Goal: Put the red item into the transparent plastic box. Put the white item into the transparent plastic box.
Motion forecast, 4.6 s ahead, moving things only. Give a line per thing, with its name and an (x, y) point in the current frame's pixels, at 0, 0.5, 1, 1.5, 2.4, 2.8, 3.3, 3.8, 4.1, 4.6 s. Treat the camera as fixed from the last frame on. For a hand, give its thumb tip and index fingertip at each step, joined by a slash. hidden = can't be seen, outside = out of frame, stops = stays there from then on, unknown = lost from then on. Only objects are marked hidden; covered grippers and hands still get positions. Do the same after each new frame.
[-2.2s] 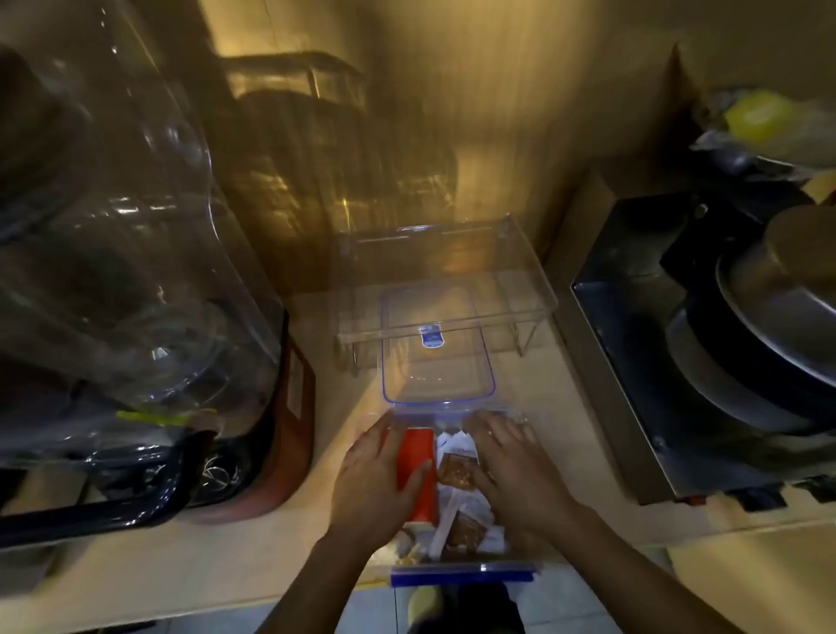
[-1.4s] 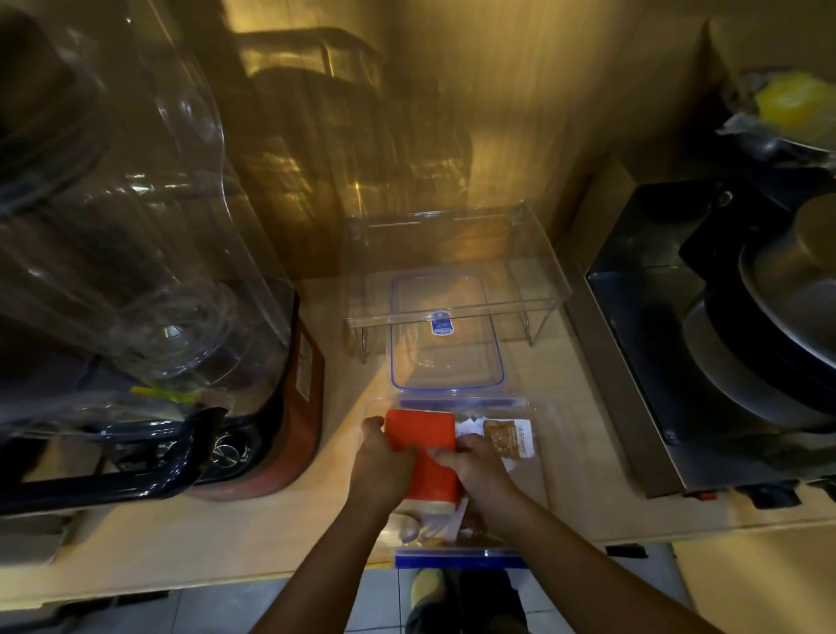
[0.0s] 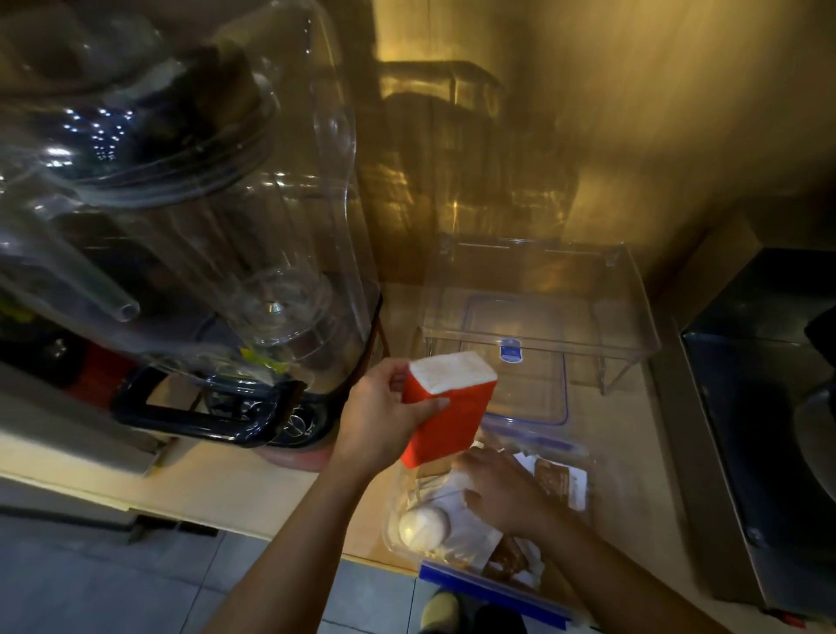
red packet: (448, 408) (461, 421) (476, 425) (482, 443) (480, 454) (464, 489) (463, 489) (454, 480) (454, 472) (454, 473)
bunch of white paper-wrapped sticks: (464, 523) (471, 529) (478, 530) (487, 527) (518, 534) (519, 546) (519, 546) (519, 546) (519, 546) (515, 535)
left hand: (445, 397)/(418, 360) (454, 420)/(432, 377) (475, 431)/(456, 383) (478, 433)/(461, 393) (483, 430)/(468, 389) (466, 434)/(461, 423) (455, 531)/(467, 448) (452, 528)/(466, 451) (451, 513)/(467, 454) (456, 517)/(470, 455)
right hand: (460, 485)/(448, 463) (471, 507)/(455, 480) (513, 504)/(508, 503) (510, 496)/(479, 478) (519, 506)/(490, 506) (493, 492)/(493, 442) (458, 530)/(469, 447) (460, 540)/(474, 449) (461, 528)/(475, 447) (525, 506)/(495, 493)

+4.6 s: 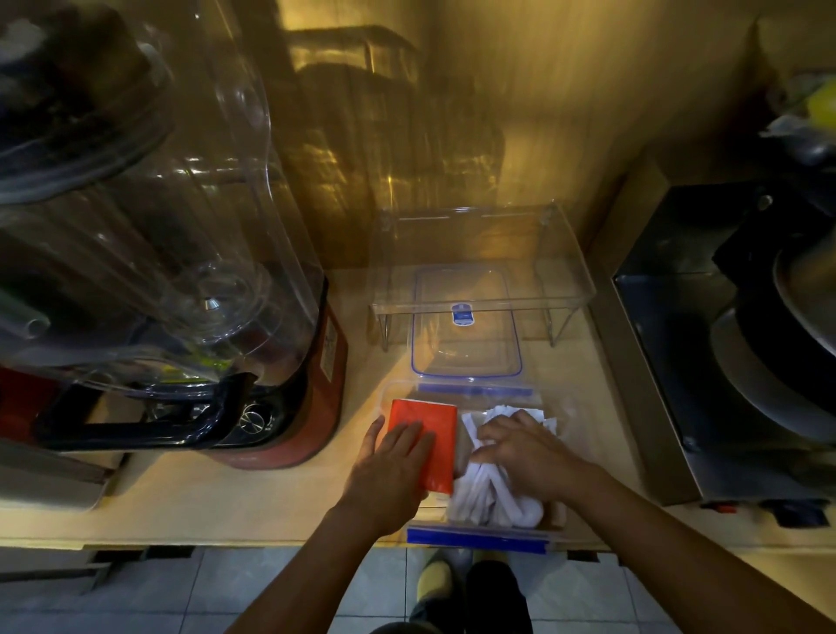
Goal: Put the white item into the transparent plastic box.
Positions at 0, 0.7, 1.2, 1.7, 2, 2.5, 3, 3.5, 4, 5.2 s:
bunch of white paper-wrapped sticks: (486, 486) (482, 490) (478, 493) (474, 479) (473, 487) (481, 477) (488, 478) (477, 483) (503, 497) (496, 508)
left hand: (430, 482)/(436, 422) (447, 424)/(441, 408) (488, 459)/(495, 452) (446, 451)/(455, 455) (468, 466)/(467, 449) (460, 457)/(459, 448) (483, 480)/(486, 454) (458, 478)/(479, 461) (475, 487)/(477, 461) (497, 569)/(479, 505)

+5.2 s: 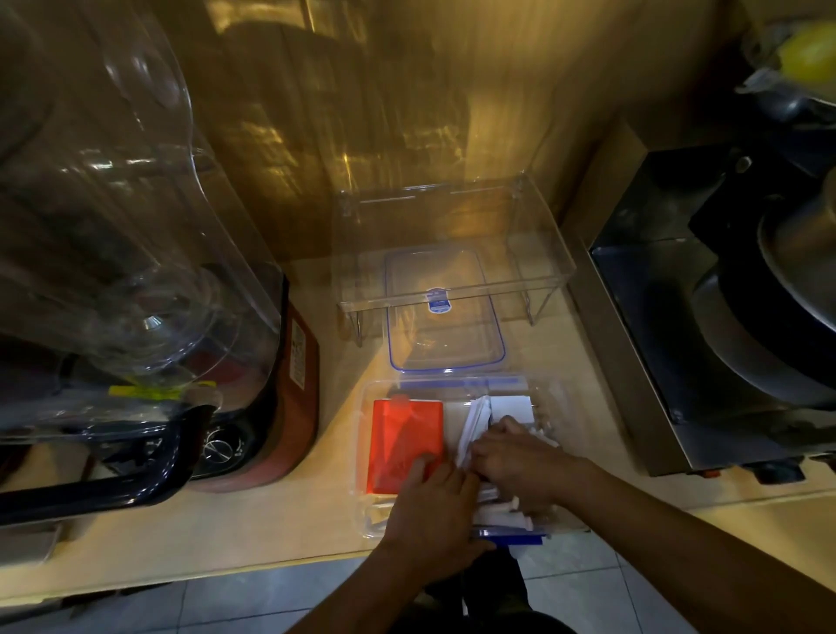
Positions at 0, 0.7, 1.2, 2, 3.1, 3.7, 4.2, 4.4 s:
white oval case: hidden (504, 436) (451, 395) (454, 403) stops
bunch of white paper-wrapped sticks: (494, 505) (494, 477) (488, 467) (506, 475) (513, 469) (510, 478) stops
left hand: (499, 566)/(475, 500) (487, 512)/(466, 467) (487, 508)/(471, 463) (520, 507)/(496, 424) (528, 519)/(481, 460) (523, 508)/(481, 423) (476, 430)/(468, 404) (476, 438)/(482, 437)
right hand: (494, 478)/(480, 468) (509, 441)/(489, 411) (440, 404)/(446, 380) (488, 439)/(483, 437) (500, 441)/(478, 439) (467, 423)/(473, 429) (494, 439)/(482, 435) (493, 433)/(482, 434)

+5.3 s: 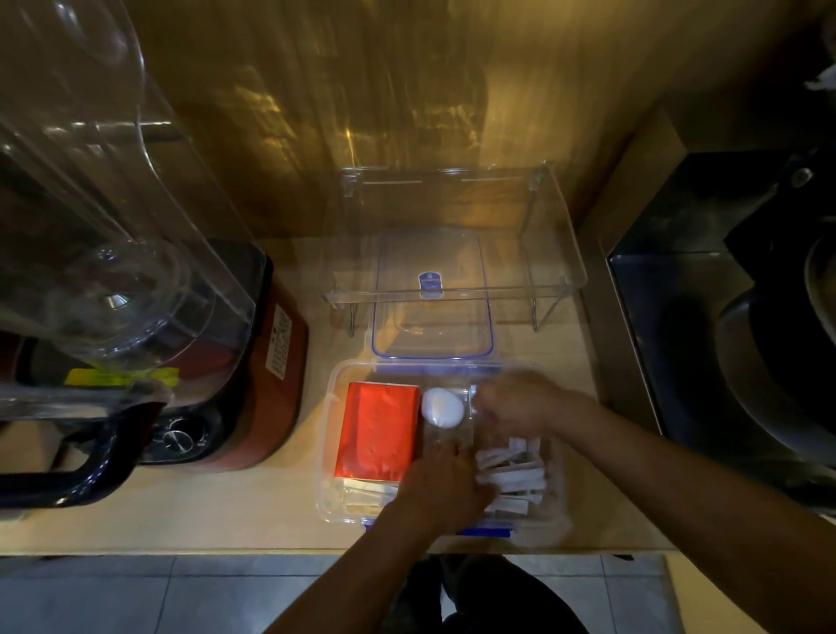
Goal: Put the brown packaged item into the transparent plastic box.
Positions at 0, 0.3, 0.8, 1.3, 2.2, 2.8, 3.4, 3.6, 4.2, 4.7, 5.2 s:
bunch of white paper-wrapped sticks: (509, 478) (512, 479) (510, 483) (507, 480) (499, 492) (496, 500) (495, 501) (493, 507) (479, 515) (467, 513) (440, 501)
brown and white sachet: hidden (471, 398) (476, 422) (452, 424) stops
left hand: (495, 479)/(487, 443) (499, 482)/(482, 434) (491, 470)/(494, 444) (475, 456)/(486, 430) (464, 451)/(465, 440) (474, 450)/(474, 426) (506, 514)/(503, 437) (483, 562)/(494, 462) (465, 523)/(466, 475) (494, 538)/(494, 477) (415, 474)/(442, 426)
right hand: (483, 421)/(485, 425) (486, 408)/(479, 404) (498, 428)/(497, 419) (518, 401)/(511, 395) (505, 452)/(494, 448) (481, 461)/(479, 454) (485, 443)/(469, 421) (495, 447)/(470, 421) (476, 480)/(464, 470) (468, 483)/(463, 473) (480, 490)/(453, 482)

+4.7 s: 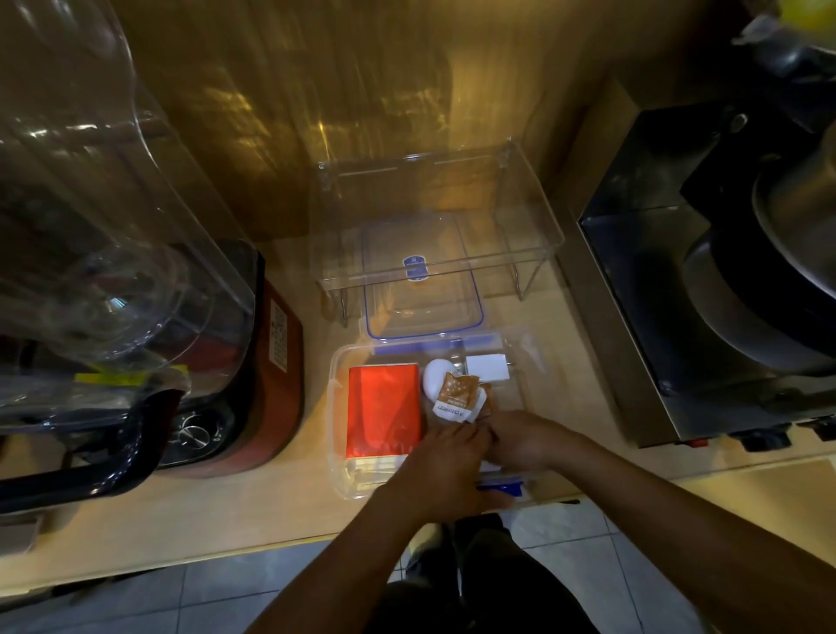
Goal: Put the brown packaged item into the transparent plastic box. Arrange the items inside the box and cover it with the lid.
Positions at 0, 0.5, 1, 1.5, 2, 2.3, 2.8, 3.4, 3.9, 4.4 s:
red packet: (384, 409) (384, 409) (384, 409) (384, 409) (390, 403) (395, 406) (402, 407) (417, 417) (415, 420) (416, 391)
bunch of white paper-wrapped sticks: (483, 467) (457, 460) (467, 459) (472, 461) (450, 469) (450, 469) (450, 469) (450, 469) (450, 469) (429, 467)
left hand: (510, 490)/(502, 436) (427, 446)/(446, 397) (451, 437)/(466, 432) (461, 444)/(474, 429) (405, 410)/(377, 379) (413, 411)/(379, 370) (400, 432)/(365, 372) (415, 429)/(439, 366) (395, 450)/(416, 372) (418, 415)/(402, 358)
right hand: (478, 447)/(471, 440) (490, 450)/(464, 448) (480, 455)/(479, 441) (479, 462)/(474, 457) (434, 420)/(429, 400) (440, 408)/(417, 371) (416, 477)/(408, 375) (447, 452)/(416, 389) (453, 436)/(460, 433) (446, 463)/(446, 453)

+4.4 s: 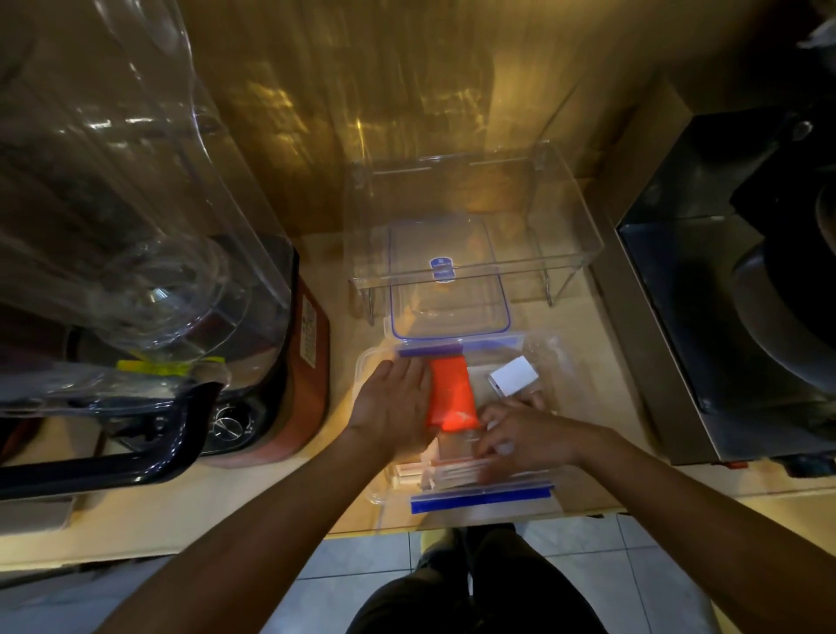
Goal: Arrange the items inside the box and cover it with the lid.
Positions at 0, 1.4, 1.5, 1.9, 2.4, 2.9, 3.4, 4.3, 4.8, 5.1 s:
bunch of white paper-wrapped sticks: (457, 472) (443, 465) (461, 465) (490, 467) stops
brown and white sachet: (534, 422) (534, 422) hidden hidden hidden hidden hidden (556, 434) (557, 421) (571, 418)
left hand: (444, 418)/(429, 360) (434, 415)/(430, 379) (448, 418)/(446, 407) (511, 516)/(493, 438) (490, 498)/(472, 436) (489, 502)/(475, 437) (491, 504)/(488, 437) (520, 391)/(528, 435) (506, 387)/(527, 397) (514, 386)/(522, 389)
right hand: (472, 468)/(470, 458) (472, 472)/(452, 450) (506, 451)/(464, 439) (516, 447)/(494, 439) (533, 460)/(514, 446) (534, 457)/(530, 455) (505, 437)/(488, 432) (527, 418)/(535, 416) (508, 408)/(515, 400) (508, 405)/(512, 402)

